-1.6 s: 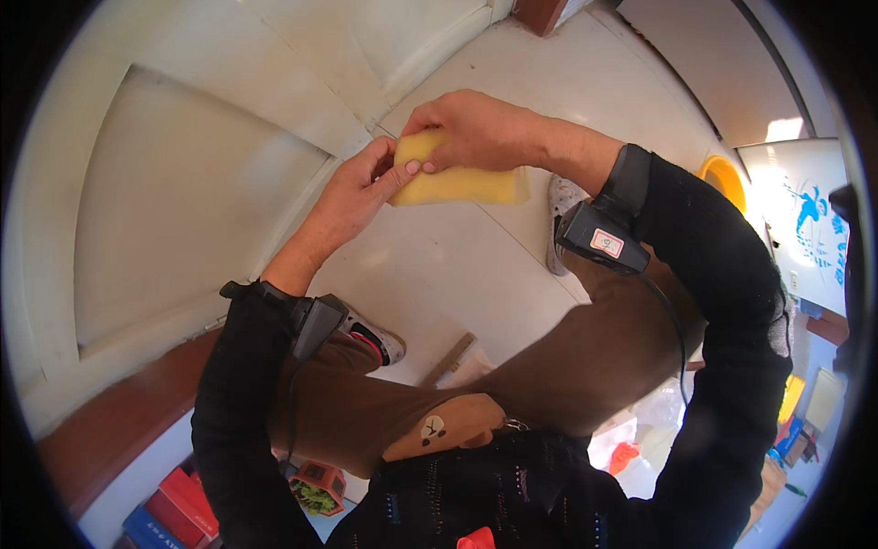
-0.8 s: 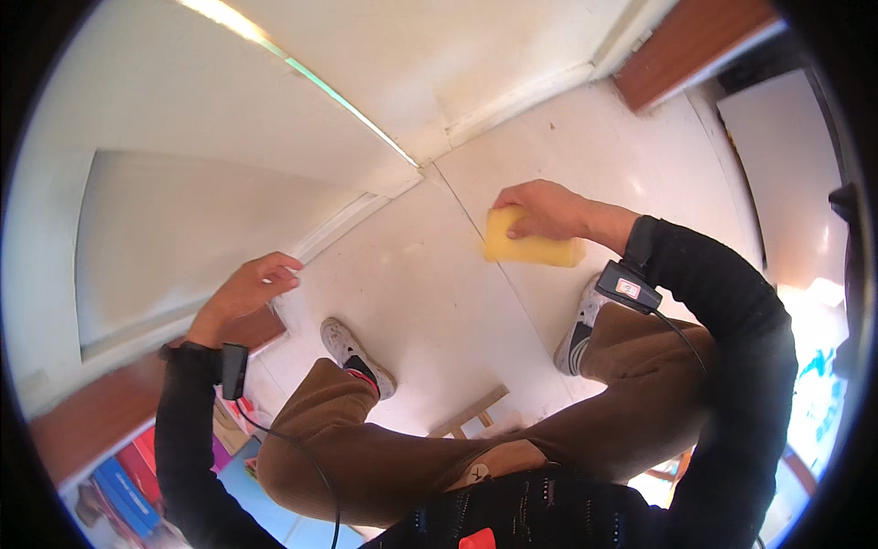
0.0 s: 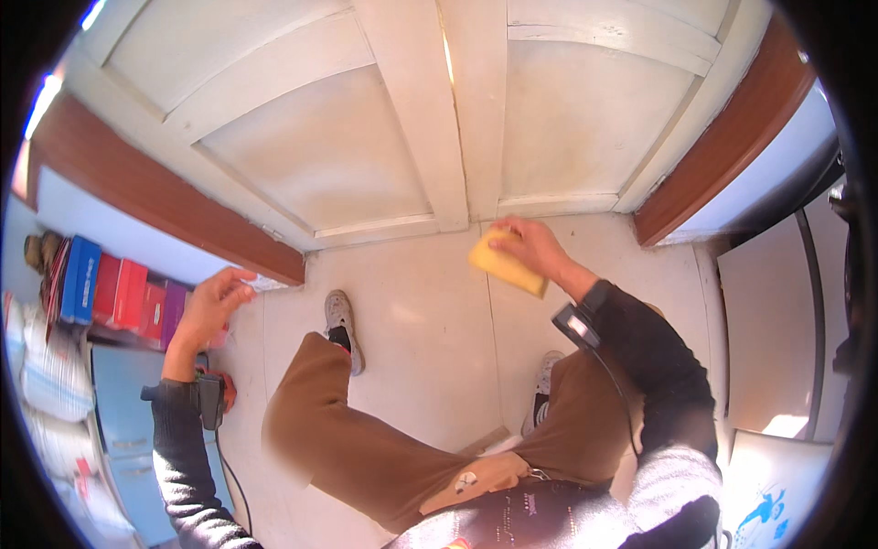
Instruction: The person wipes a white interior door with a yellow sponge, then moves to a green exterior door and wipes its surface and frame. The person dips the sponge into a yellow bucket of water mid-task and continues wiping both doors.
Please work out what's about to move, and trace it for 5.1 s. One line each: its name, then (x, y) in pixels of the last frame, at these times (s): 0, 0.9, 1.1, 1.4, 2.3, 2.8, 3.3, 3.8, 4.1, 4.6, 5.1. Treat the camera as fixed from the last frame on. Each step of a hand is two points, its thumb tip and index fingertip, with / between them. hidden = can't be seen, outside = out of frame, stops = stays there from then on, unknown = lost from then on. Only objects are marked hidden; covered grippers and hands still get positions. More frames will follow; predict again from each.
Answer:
yellow sponge: (508, 264) (481, 186) (477, 162) (474, 157) (449, 164) (426, 201) (433, 186) (432, 213) (454, 291) (350, 405) (278, 468)
white door leaf with pull handle and green back: (274, 96) (274, 96) (274, 96) (274, 96) (274, 96) (274, 96) (247, 74) (252, 78) (228, 111) (108, 218) (169, 193)
left hand: (251, 290)/(253, 279) (327, 334)/(325, 327) (334, 345)/(332, 337) (334, 349)/(331, 340) (352, 338)/(348, 332) (370, 329)/(367, 323) (346, 243)/(342, 222) (412, 135)/(372, 116) (381, 209)/(358, 181) (323, 386)/(286, 338) (324, 372)/(291, 339)
right hand: (491, 245)/(496, 230) (470, 163)/(486, 145) (466, 135)/(490, 111) (462, 134)/(480, 125) (441, 133)/(480, 106) (432, 164)/(456, 123) (442, 154)/(462, 117) (443, 182)/(454, 140) (458, 260)/(451, 215) (358, 398)/(369, 342) (282, 437)/(266, 464)

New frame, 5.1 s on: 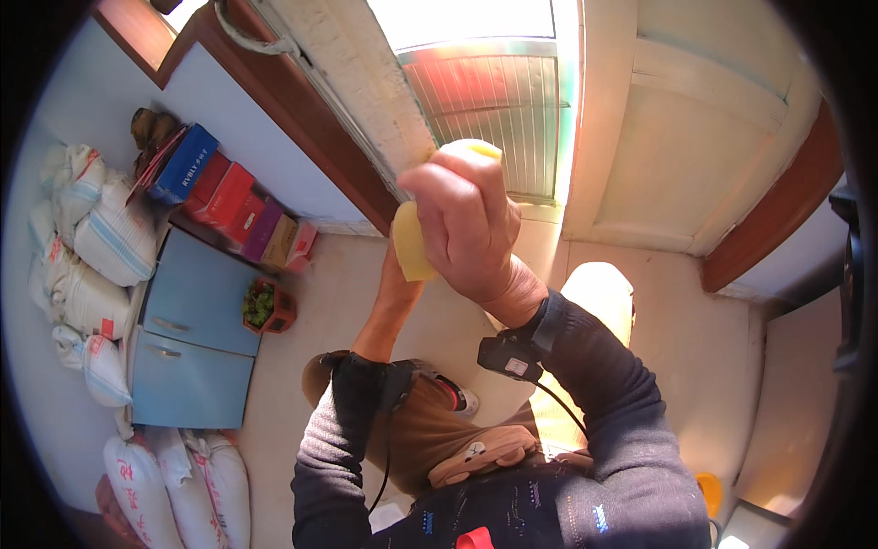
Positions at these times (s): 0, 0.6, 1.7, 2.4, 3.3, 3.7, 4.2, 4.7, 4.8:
yellow sponge: (423, 220) (462, 218) (429, 127) (487, 242) (665, 515) (669, 503) (671, 466) (662, 412) (662, 407)
white door leaf with pull handle and green back: (364, 96) (397, 104) (391, 97) (382, 106) (385, 192) (363, 179) (362, 181) (359, 196) (356, 198)
yellow plastic water basin: (707, 494) (707, 494) (707, 494) (707, 494) (707, 494) (688, 511) (689, 478) (678, 431) (677, 424)
left hand: (447, 237)/(432, 207) (459, 240)/(440, 213) (458, 238)/(437, 213) (449, 236)/(429, 212) (391, 218)/(389, 194) (376, 224)/(374, 201) (381, 227)/(378, 209) (373, 224)/(360, 209) (366, 223)/(356, 211)
right hand: (435, 205)/(429, 194) (446, 227)/(431, 227) (424, 155)/(407, 149) (490, 220)/(492, 210) (682, 512)/(692, 517) (657, 482)/(662, 486) (663, 440)/(665, 446) (648, 384)/(651, 391) (648, 380)/(653, 386)

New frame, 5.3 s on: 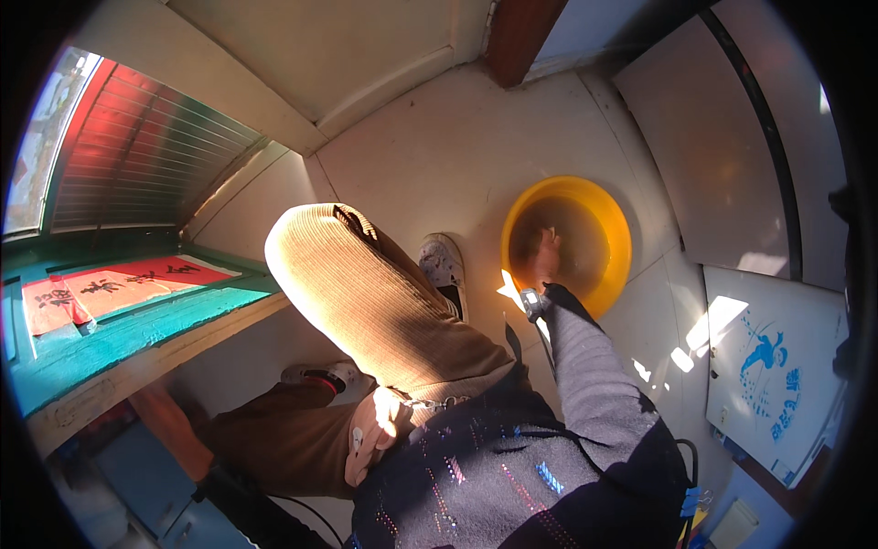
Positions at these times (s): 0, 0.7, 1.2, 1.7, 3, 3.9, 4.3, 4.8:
yellow sponge: (551, 235) (564, 235) (551, 241) (560, 234) (575, 253) (524, 277) (586, 249) (592, 250)
left hand: (147, 381)/(125, 365) (145, 378)/(126, 361) (145, 385)/(128, 370) (147, 379)/(134, 365) (133, 369)/(118, 350) (124, 366)/(116, 346) (148, 358)/(123, 346) (152, 358)/(128, 345)
right hand: (536, 247)/(541, 227) (561, 227)/(576, 216) (552, 251)/(561, 233) (552, 243)/(565, 227) (591, 225)/(578, 228) (521, 268)/(524, 256) (571, 242)/(574, 236) (601, 226)/(589, 242)

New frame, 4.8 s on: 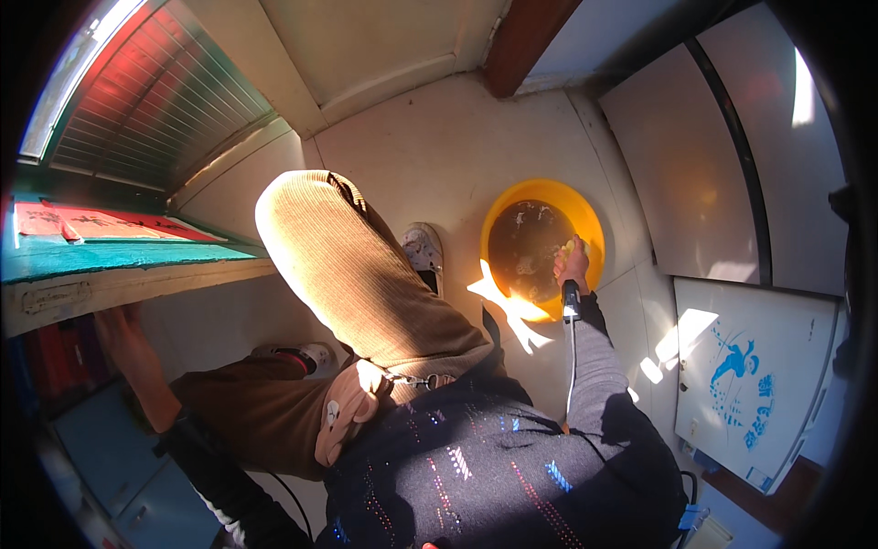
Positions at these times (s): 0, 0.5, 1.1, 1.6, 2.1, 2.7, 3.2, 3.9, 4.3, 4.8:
yellow sponge: (568, 253) (570, 242) (556, 210) (483, 155) (40, 296) hidden hidden (23, 268) (62, 277) (58, 251)
white door leaf with pull handle and green back: (110, 268) (45, 266) (44, 195) (36, 213) (36, 199) (36, 200) (36, 199) (41, 214) stops
left hand: (128, 305)/(107, 285) (128, 293)/(116, 275) (148, 260)/(130, 241) (151, 270)/(107, 248) (141, 263)/(110, 241) (142, 264)/(111, 244) (144, 259)/(110, 240) (139, 271)/(109, 248) stops
right hand: (578, 231)/(565, 245) (575, 223)/(564, 231) (568, 196)/(553, 196) (505, 140)/(481, 123) unknown

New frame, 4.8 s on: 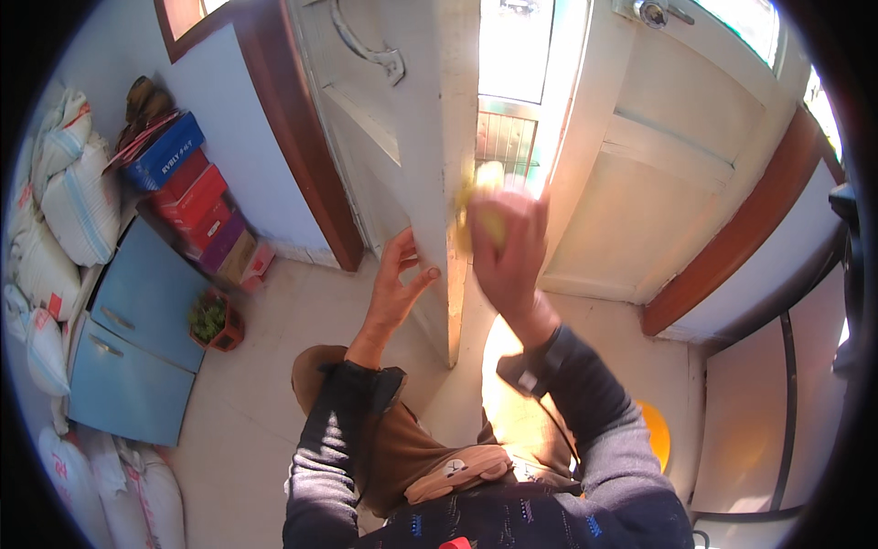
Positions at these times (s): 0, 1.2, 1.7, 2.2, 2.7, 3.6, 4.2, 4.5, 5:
yellow sponge: (481, 206) (469, 269) (451, 243) (459, 98) outside (455, 279) (466, 250) (476, 217) (472, 225)
right hand: (475, 216)/(477, 198) (461, 259)/(466, 246) (429, 245)/(440, 218) (443, 118)/(458, 90) (440, 2)/outside (444, 277)/(453, 267) (462, 242)/(469, 231) (464, 207)/(473, 198) (458, 207)/(467, 195)

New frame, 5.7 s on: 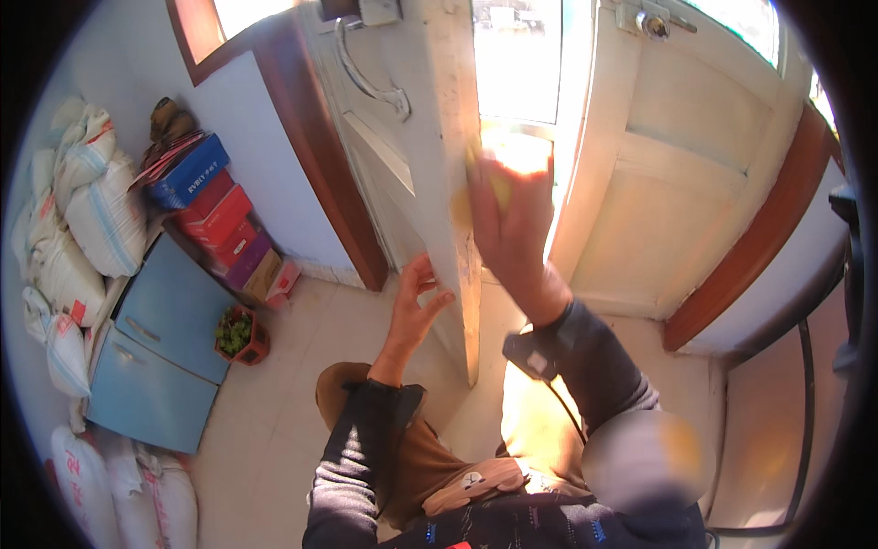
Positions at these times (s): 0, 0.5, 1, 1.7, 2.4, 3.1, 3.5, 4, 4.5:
yellow sponge: (486, 184) (489, 164) (483, 102) (451, 195) (463, 275) (476, 300) (475, 325) (474, 337) (468, 352)
white door leaf with pull handle and green back: (412, 165) (413, 162) (414, 167) (417, 165) (420, 174) (437, 198) (427, 198) (402, 192) (389, 200)
right hand: (476, 188)/(479, 163) (473, 155)/(478, 139) (476, 102)/(476, 74) (435, 176)/(433, 164) (451, 287)/(451, 273) (467, 316)/(467, 313) (474, 337)/(473, 324) (475, 336)/(481, 327) (472, 346)/(478, 339)

